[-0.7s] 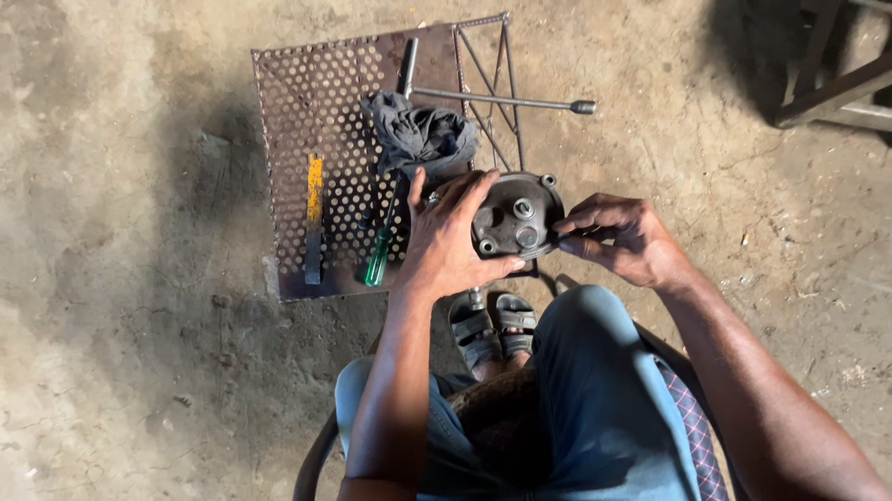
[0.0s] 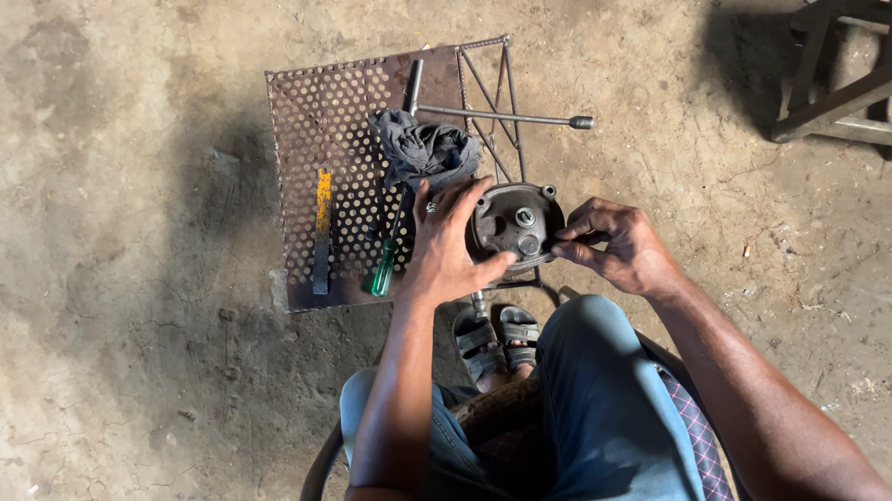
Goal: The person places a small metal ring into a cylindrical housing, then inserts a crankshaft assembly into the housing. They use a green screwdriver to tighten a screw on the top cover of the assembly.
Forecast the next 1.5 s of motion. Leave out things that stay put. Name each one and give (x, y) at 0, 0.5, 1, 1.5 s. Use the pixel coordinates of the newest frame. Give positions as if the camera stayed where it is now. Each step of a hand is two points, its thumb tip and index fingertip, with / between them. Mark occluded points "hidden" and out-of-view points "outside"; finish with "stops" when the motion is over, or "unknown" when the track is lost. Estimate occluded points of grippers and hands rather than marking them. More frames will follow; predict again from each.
dark metal bolt: (372, 228) (362, 228) (353, 229) (366, 233)
left hand: (508, 258)/(487, 178) (440, 202)/(437, 181) (369, 224)/(362, 213) (375, 231)/(364, 223)

